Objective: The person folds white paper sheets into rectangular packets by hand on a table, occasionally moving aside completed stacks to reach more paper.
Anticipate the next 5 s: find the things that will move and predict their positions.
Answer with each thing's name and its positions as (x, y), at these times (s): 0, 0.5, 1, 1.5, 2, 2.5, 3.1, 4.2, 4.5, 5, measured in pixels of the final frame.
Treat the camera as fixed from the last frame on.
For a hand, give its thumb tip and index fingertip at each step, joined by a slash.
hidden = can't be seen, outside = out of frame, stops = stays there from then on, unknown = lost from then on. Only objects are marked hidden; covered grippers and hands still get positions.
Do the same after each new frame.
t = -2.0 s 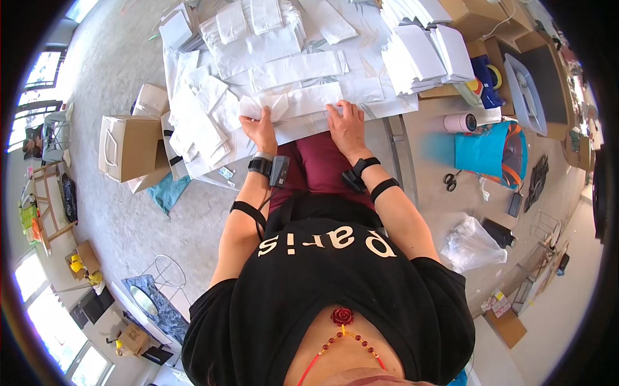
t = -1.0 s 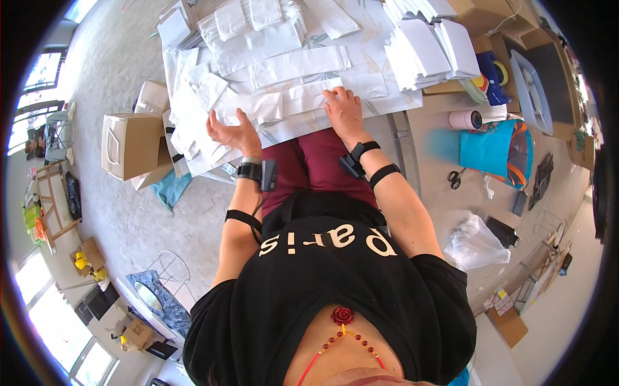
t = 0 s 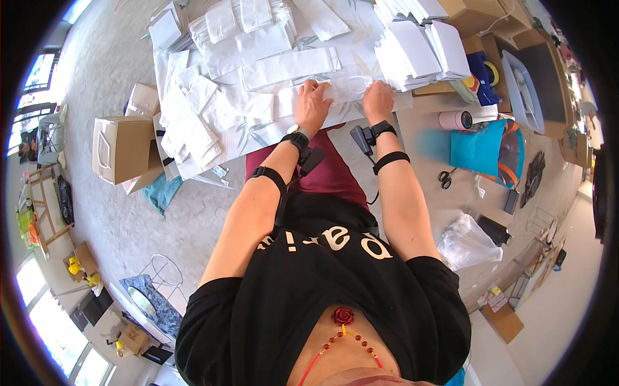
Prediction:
white paper strip: (350, 89) (344, 84) (328, 82) (312, 90) (314, 95) (315, 95) (314, 96) (296, 104) stops
left hand: (331, 101)/(329, 85) (333, 102)/(329, 84) (320, 87)/(316, 81) (296, 91)/(295, 94) (289, 96)/(286, 96) (291, 97)/(288, 98) (290, 100)/(283, 95) (236, 103)/(218, 99) (229, 106)/(219, 105) (223, 106)/(221, 105)
right hand: (367, 88)/(375, 87) (362, 83)/(367, 77) (331, 89)/(336, 80) (306, 111)/(307, 99) (341, 89)/(341, 84) (329, 89)/(327, 83) (329, 98)/(326, 82) (320, 98)/(317, 77) (303, 106)/(295, 93) (304, 105)/(296, 92)

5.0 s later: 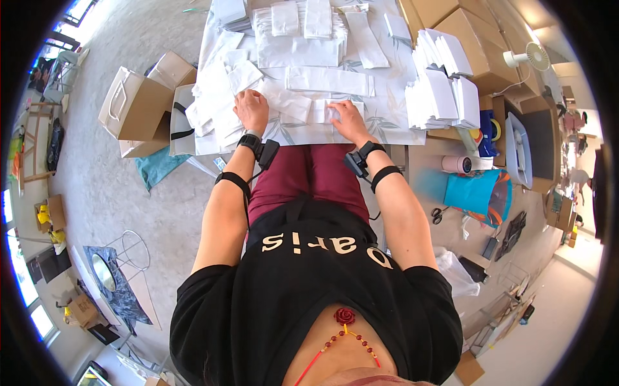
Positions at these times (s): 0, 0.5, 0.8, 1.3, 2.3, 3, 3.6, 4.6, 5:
creased white paper strip: (296, 107) (296, 107) (296, 107) (296, 107) (296, 107) (296, 107) (296, 107) (305, 106) (314, 108)
long white paper strip: (249, 93) (291, 93) (315, 91) (349, 96) (353, 109) (353, 111) (353, 112) (390, 117) (390, 117)
left hand: (259, 97)/(256, 95) (309, 94)/(293, 72) (314, 120)/(281, 90) (301, 120)/(292, 105) (303, 122)/(307, 111) (304, 122)/(309, 110) (303, 122)/(308, 111) (295, 109)/(292, 108) (308, 108)/(309, 103)
right hand: (332, 120)/(329, 106) (297, 86)/(310, 93) (328, 78)/(329, 82) (384, 88)/(381, 89) (392, 114)/(397, 110) (393, 115)/(395, 111) (390, 113)/(394, 104) (322, 120)/(322, 103) (321, 121)/(321, 103)

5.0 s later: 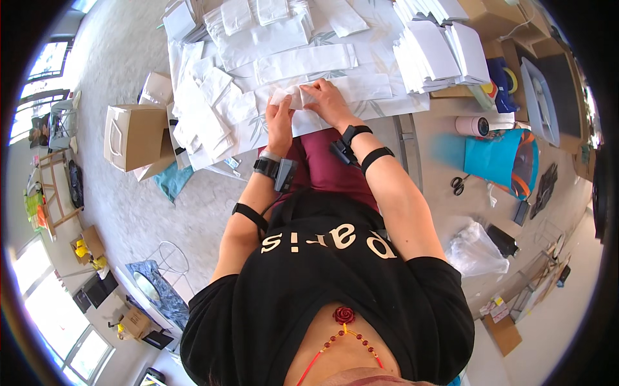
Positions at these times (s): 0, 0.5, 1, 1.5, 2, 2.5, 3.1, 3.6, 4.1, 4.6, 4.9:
creased white paper strip: (290, 97) (303, 98) (320, 94) stops
folded white paper strip: (306, 62) (306, 62) (306, 62) (306, 62) (306, 62) (306, 62) (306, 62) (306, 62) (308, 61) (311, 56) (302, 44)
left hand: (286, 97)/(287, 92) (293, 94)/(294, 88) (305, 88)/(307, 83) (283, 89)/(293, 84) (303, 100)/(301, 86) (327, 116)/(315, 87) (325, 119)/(316, 88) (317, 76)/(319, 68) (332, 66)/(328, 64) (324, 61)/(322, 58) (299, 50)/(301, 49)
right hand: (307, 106)/(302, 87) (307, 107)/(304, 85) (327, 92)/(343, 77) (345, 89)/(349, 78) (347, 90)/(350, 78) (349, 89)/(350, 77) (320, 108)/(329, 83) (318, 114)/(329, 85) (321, 118)/(329, 88) (316, 116)/(329, 85) (317, 116)/(329, 85)

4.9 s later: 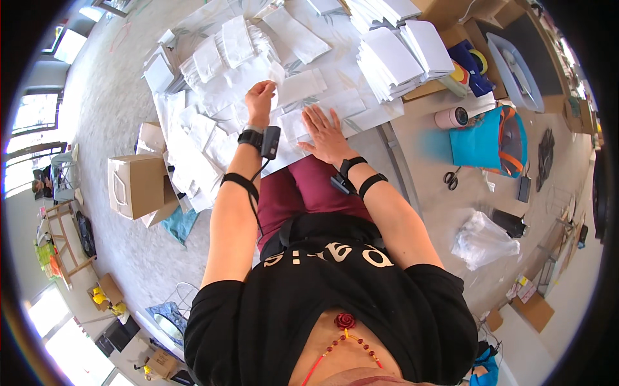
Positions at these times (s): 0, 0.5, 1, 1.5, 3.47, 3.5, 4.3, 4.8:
folded white paper strip: (275, 77) (224, 97) (256, 132) (269, 148) (257, 139) stops
left hand: (272, 84)/(274, 83) (212, 109)/(213, 109) (254, 129)/(253, 124) (258, 136)/(257, 134) stops
right hand: (300, 143)/(305, 112) (300, 132)/(303, 106) (256, 130)/(255, 121) (264, 132)/(266, 128) (256, 140)/(256, 132) (256, 140)/(256, 131) (262, 137)/(261, 132) (258, 140)/(257, 134)

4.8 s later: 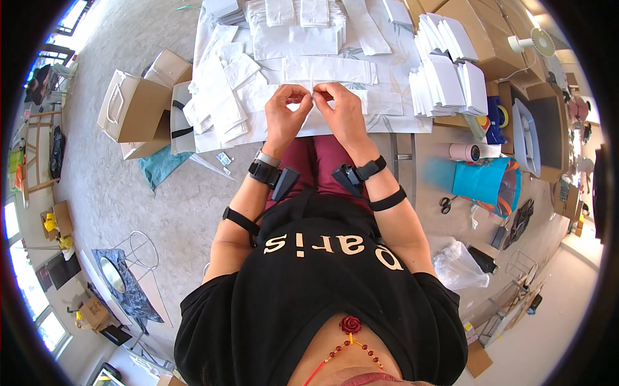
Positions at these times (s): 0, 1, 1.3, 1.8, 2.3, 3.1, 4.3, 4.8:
folded white paper strip: (311, 99) (310, 97) (310, 97) (310, 104) (309, 111) (313, 115) (310, 96) (308, 100)

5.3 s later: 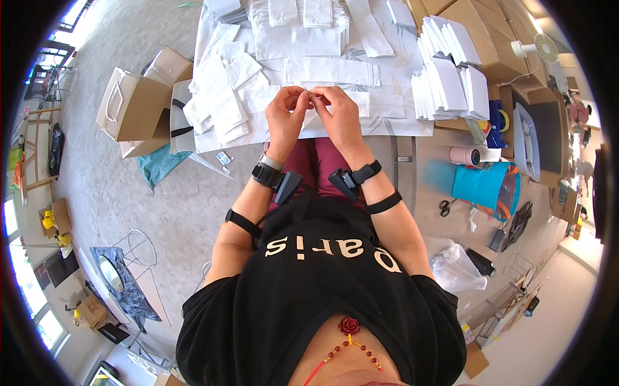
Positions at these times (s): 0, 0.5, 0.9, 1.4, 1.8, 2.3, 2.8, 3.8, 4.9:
folded white paper strip: (309, 109) (311, 110) (315, 102) (313, 105) (318, 112) (317, 113) (316, 105) (318, 101) (327, 100)
left hand: (305, 93)/(304, 92) (308, 98)/(308, 96) (307, 97)/(306, 95) (275, 106)/(276, 106) (286, 116)/(270, 115) (289, 119)/(276, 112) (286, 110)/(275, 105) (288, 103)/(278, 100) (310, 105)/(305, 94)
right hand: (316, 98)/(314, 92) (317, 97)/(316, 93) (324, 95)/(324, 91) (351, 105)/(351, 103) (363, 123)/(363, 120) (361, 119)/(362, 119) (363, 114)/(368, 106) (362, 112)/(372, 104) (385, 112)/(396, 106)

